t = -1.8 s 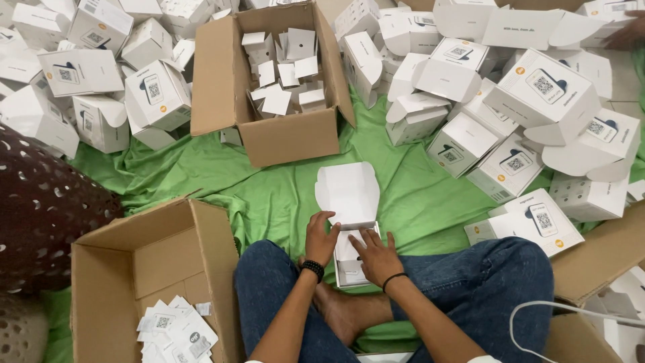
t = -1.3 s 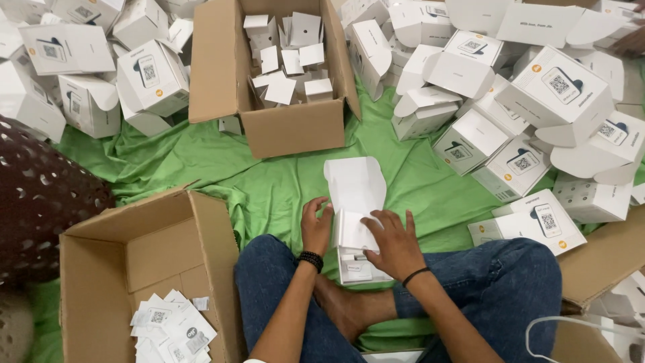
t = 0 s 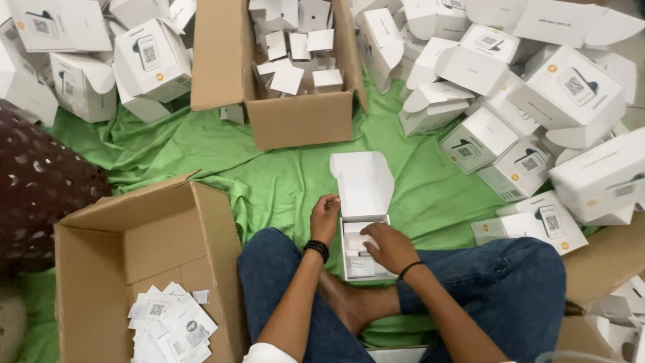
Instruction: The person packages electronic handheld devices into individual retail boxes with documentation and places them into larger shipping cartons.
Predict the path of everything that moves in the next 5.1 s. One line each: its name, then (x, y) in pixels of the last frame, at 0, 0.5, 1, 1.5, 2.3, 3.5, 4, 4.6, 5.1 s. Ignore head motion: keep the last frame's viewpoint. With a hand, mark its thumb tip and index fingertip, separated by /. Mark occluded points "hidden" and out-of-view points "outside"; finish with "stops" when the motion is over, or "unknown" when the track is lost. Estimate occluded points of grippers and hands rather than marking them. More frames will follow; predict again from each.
white folded cardboard insert: (358, 240) (375, 234) outside outside hidden hidden hidden hidden hidden
white paper leaflets with QR code: hidden (366, 246) (366, 246) (366, 246) (365, 248) (366, 214) (351, 212) (328, 206) (292, 219)
left hand: (338, 199)/(339, 196) (345, 208)/(343, 203) (567, 259)/(565, 247) (461, 230)/(463, 220) (340, 210)/(339, 205) (338, 213)/(340, 210) (343, 213)/(344, 212) (315, 207)/(324, 207) (288, 228)/(289, 226)
right hand: (367, 245)/(364, 233) (375, 241)/(372, 228) outside (585, 264)/(597, 254) (362, 254)/(358, 225) (404, 214)/(405, 207) (375, 220)/(379, 209) (357, 252)/(360, 244) (327, 235)/(326, 213)

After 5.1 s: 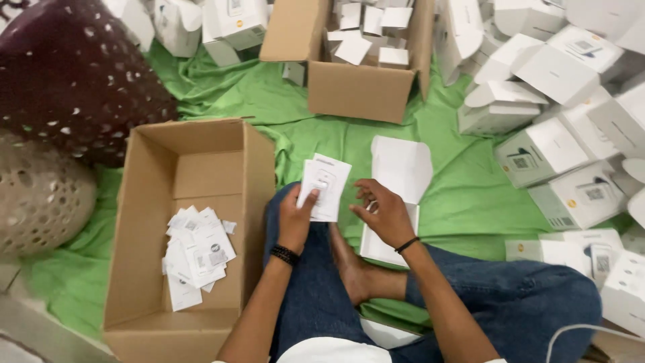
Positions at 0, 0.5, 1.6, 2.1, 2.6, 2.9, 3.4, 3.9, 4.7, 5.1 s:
white retail box with QR picture: (395, 212) (395, 212) (396, 233) (390, 204) (380, 168) (378, 91) hidden hidden hidden hidden
white paper leaflets with QR code: (324, 187) (184, 234) (215, 245) stops
white retail box with QR picture: (626, 292) (626, 292) (626, 292) (626, 292) (626, 292) (626, 292) (626, 292) (626, 292) (608, 274) (615, 278)
left hand: (318, 192)/(320, 191) (194, 224)/(171, 216) (375, 204)/(376, 187) (376, 186)/(370, 172) (345, 153)/(347, 144) (354, 211)/(344, 171) (353, 222)/(358, 179) (352, 217)/(355, 172) (428, 235)/(437, 210) (439, 244)/(445, 219)
right hand: (353, 207)/(358, 187) (407, 183)/(410, 175) (427, 213)/(430, 199) (425, 200)/(422, 186) (400, 184)/(411, 166) (398, 114)/(407, 101) (275, 7)/outside (372, 152)/(374, 141) (627, 300)/outside outside

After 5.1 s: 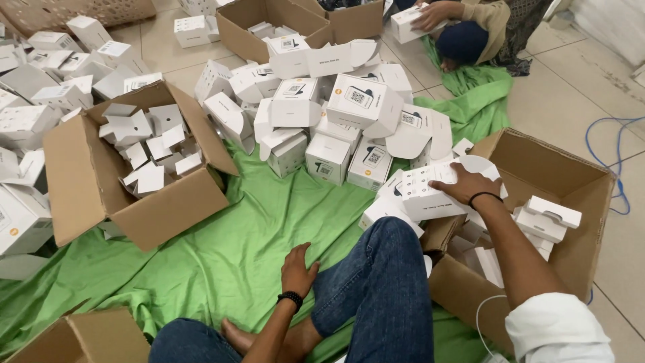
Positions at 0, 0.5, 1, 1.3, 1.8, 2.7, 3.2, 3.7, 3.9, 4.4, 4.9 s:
white retail box with QR picture: (438, 192) (394, 189) (354, 189) (294, 241) (297, 241) (279, 253) (277, 256) (272, 255) (267, 252) (261, 256) (261, 256)
white cardboard insert with hole: hidden hidden hidden hidden hidden (286, 260) (285, 264) (284, 261) (277, 253) (248, 241) (201, 178)
left hand: (318, 264)/(308, 243) (335, 236)/(323, 221) (303, 242)/(291, 226) (281, 268)/(255, 240) (301, 277)/(279, 245) (278, 279)/(267, 252) (289, 285)/(261, 262) (280, 284)/(255, 262) (272, 277)/(250, 252) (228, 256)/(216, 243) (186, 253)/(177, 250)
right hand: (428, 190)/(451, 166) (386, 208)/(378, 173) (351, 221)/(335, 187) (299, 267)/(284, 249) (302, 275)/(297, 263) (294, 293)/(287, 285) (299, 296)/(289, 286) (299, 296)/(290, 287) (297, 294)/(290, 286) (266, 240)/(269, 227) (205, 180)/(204, 171)

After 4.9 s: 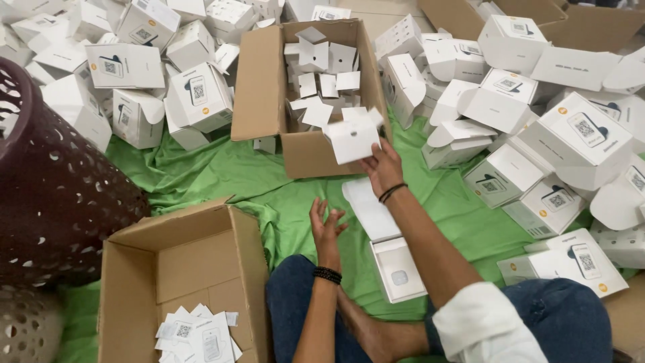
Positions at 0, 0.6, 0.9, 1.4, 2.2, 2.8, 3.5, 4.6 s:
white cardboard insert with hole: (354, 136) (292, 78) stops
white folded cardboard insert: (399, 274) (397, 274) (392, 265) (403, 242) outside hidden hidden hidden
white paper leaflets with QR code: hidden hidden hidden (405, 275) (405, 275) (391, 267) (395, 273) (387, 267)
left hand: (332, 211)/(316, 199) (355, 214)/(347, 203) (380, 239)/(376, 234) (391, 244)/(380, 228) (533, 293)/(536, 267) (369, 258)/(366, 245) (372, 256)/(366, 243) (385, 266)/(383, 255)
right hand: (371, 145)/(370, 134) (383, 244)/(381, 242) (392, 269)/(382, 256) (421, 261)/(412, 250) outside (393, 272)/(382, 251) (390, 269)/(384, 251) (404, 269)/(403, 266)

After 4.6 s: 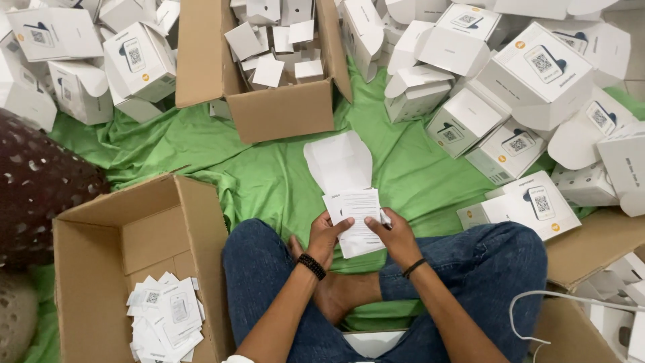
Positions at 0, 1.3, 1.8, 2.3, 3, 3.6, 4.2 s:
white retail box with QR picture: (346, 189) (346, 189) (346, 189) (346, 189) (351, 216) (364, 226) (345, 217)
white paper leaflets with QR code: (356, 220) (348, 218) (211, 264) (165, 310) stops
left hand: (349, 219)/(349, 209) (345, 216)/(348, 212) (190, 272)/(185, 261) (184, 278)/(157, 271) (312, 194)/(329, 201) (328, 208)/(330, 195) (326, 200)/(318, 189)
right hand: (367, 220)/(368, 218) (347, 223)/(353, 182) (200, 287)/(169, 246) (264, 229)/(253, 211) (381, 188)/(369, 200) (381, 203)/(376, 188) (367, 201)/(365, 188)

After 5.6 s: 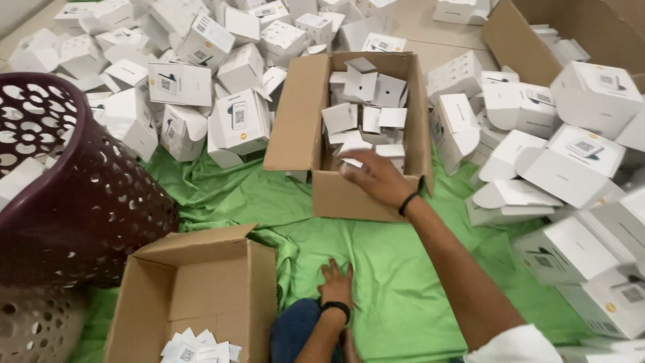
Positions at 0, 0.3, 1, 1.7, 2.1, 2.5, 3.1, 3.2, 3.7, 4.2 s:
white retail box with QR picture: (559, 254) (559, 254) (564, 246) (488, 284) (437, 299) (434, 307) (439, 299) (442, 294) (437, 280) (429, 303)
left hand: (350, 306)/(349, 263) (352, 305)/(346, 260) (418, 359)/(409, 320) (411, 332)/(393, 304) (391, 307)/(381, 293) (376, 288)/(370, 275) (412, 312)/(389, 277) (408, 304)/(395, 293) (426, 349)/(427, 328) (398, 346)/(399, 346)
right hand: (345, 173)/(342, 158) (454, 282)/(452, 266) (542, 266)/(579, 237) (489, 310)/(523, 284) (458, 321)/(479, 311) (467, 339)/(464, 329) (445, 308)/(447, 291) (447, 306)/(450, 290) (430, 268)/(426, 239) (420, 323)/(423, 297)

